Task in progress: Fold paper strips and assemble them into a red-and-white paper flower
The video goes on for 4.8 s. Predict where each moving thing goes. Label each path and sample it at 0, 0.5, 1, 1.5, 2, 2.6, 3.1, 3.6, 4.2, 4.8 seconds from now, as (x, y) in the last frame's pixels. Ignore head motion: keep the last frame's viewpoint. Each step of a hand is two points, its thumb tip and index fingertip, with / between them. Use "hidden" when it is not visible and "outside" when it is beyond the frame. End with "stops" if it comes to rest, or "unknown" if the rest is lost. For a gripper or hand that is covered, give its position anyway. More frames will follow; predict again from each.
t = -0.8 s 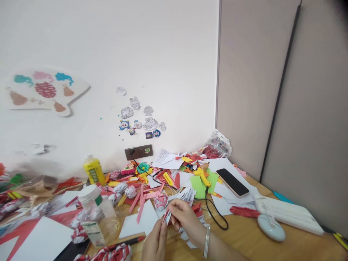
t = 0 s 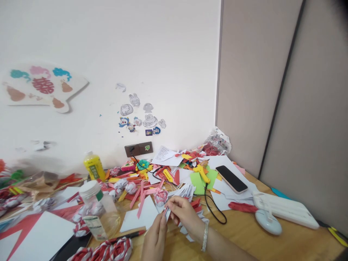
left hand: (167, 218)/(170, 223) (167, 217)/(169, 226) (170, 218)/(172, 217) (168, 218)/(172, 214) (169, 217)/(173, 216) (170, 216)/(172, 226) (167, 216)/(170, 218) (169, 217)/(172, 218) (167, 215)/(170, 219) (169, 214)/(169, 225)
right hand: (168, 201)/(168, 208) (166, 204)/(167, 212) (166, 203)/(167, 210) (166, 203)/(167, 210) (166, 203)/(167, 211) (166, 203)/(168, 210) (164, 207)/(166, 211) stops

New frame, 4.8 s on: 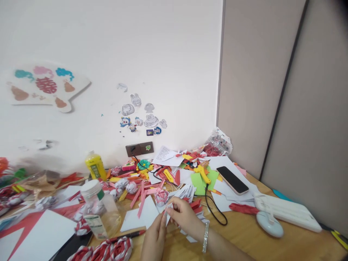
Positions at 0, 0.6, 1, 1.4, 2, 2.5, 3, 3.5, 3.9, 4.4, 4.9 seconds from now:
bundle of folded red and white paper strips: (167, 216) (167, 221) (166, 214) (167, 213) (168, 213) (168, 213) (167, 214) (169, 213) (169, 210) (169, 209) (169, 213)
left hand: (169, 214)/(170, 225) (167, 213)/(173, 220) (171, 215)/(172, 221) (169, 219)/(173, 213) (170, 218)/(173, 214) (169, 217)/(173, 216) (168, 217)/(172, 220) (170, 217)/(172, 218) (171, 215)/(172, 217) (165, 215)/(169, 207) (162, 217)/(167, 218)
right hand: (165, 209)/(168, 210) (168, 206)/(168, 206) (167, 206)/(168, 208) (167, 204)/(168, 208) (166, 205)/(168, 209) (166, 207)/(168, 209) (166, 208)/(167, 210) (168, 215)/(166, 211) (171, 205)/(173, 203) (174, 209)/(168, 205) (175, 210)/(172, 209)

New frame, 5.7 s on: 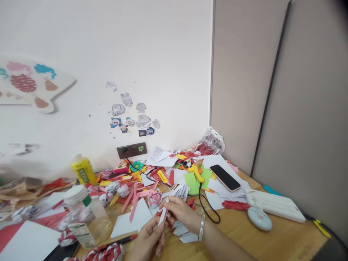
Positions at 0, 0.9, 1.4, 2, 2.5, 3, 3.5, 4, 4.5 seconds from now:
bundle of folded red and white paper strips: (164, 214) (150, 213) (150, 213) (151, 214) (153, 212) (152, 214) (155, 214) stops
folded white paper strip: hidden (163, 216) (158, 200) (153, 210) hidden hidden hidden hidden hidden
left hand: (166, 222)/(167, 229) (153, 212)/(150, 223) unknown
right hand: (163, 204)/(161, 211) (169, 214)/(168, 212) (166, 206)/(165, 211) (156, 222)/(157, 230) (157, 223)/(159, 230) (159, 221)/(160, 228) (160, 225)/(160, 231) (158, 222)/(160, 231) (157, 219)/(162, 230)

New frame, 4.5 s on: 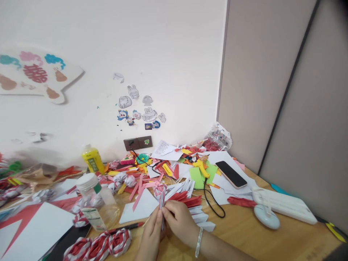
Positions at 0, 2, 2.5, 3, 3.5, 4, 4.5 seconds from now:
bundle of folded red and white paper strips: (162, 206) (166, 209) (165, 211) (164, 209) (154, 202) (161, 208) (163, 206)
folded white paper strip: hidden hidden hidden hidden (169, 209) (166, 219) (167, 220)
thin wooden stick: hidden (156, 211) (156, 211) (172, 192) (173, 188) (170, 193) (171, 192)
right hand: (163, 209)/(167, 220) (163, 201)/(168, 203) (164, 198)/(166, 202) (164, 200)/(166, 203) (171, 191)/(174, 197) (164, 202)/(166, 204) (166, 200)/(168, 203)

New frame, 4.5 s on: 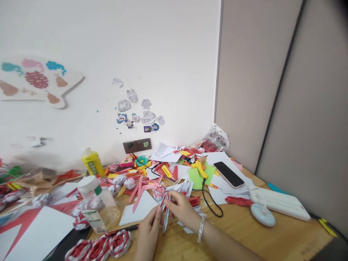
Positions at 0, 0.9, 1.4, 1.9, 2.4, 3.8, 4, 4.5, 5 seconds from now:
bundle of folded red and white paper strips: (162, 206) (153, 201) (158, 200) (157, 199) (157, 200) (155, 201) (157, 201) (157, 205) hidden
folded white paper strip: (166, 220) (166, 226) (169, 221) (169, 205) hidden hidden hidden hidden hidden
thin wooden stick: (170, 193) (168, 191) (170, 188) (172, 185) (177, 181) (171, 187) (169, 190) hidden hidden
left hand: (164, 209)/(166, 217) (156, 204)/(156, 213) (158, 206)/(159, 208) (158, 206)/(159, 211) (158, 205)/(161, 214) (157, 205)/(159, 211) (160, 205)/(162, 208) (163, 206)/(163, 205) unknown
right hand: (165, 200)/(167, 204) (167, 205)/(163, 192) (181, 210)/(179, 206) (178, 190)/(174, 190) (179, 181)/(180, 183) (175, 187)/(175, 185) (171, 196)/(169, 193) (187, 148)/(187, 145) (186, 149)/(186, 147)

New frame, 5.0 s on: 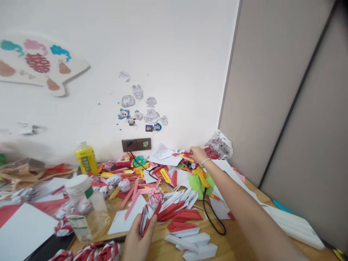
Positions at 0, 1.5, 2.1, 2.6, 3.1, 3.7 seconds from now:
bundle of folded red and white paper strips: hidden (148, 223) (147, 217) (149, 222) (143, 217) (79, 198)
folded red paper strip: (170, 211) (165, 220) (162, 216) (162, 221) (158, 217) hidden
right hand: (188, 154)/(188, 152) (172, 217)/(168, 213) (172, 215)/(170, 216) (171, 220)/(170, 221) (171, 217)/(170, 220) (181, 194)/(175, 187)

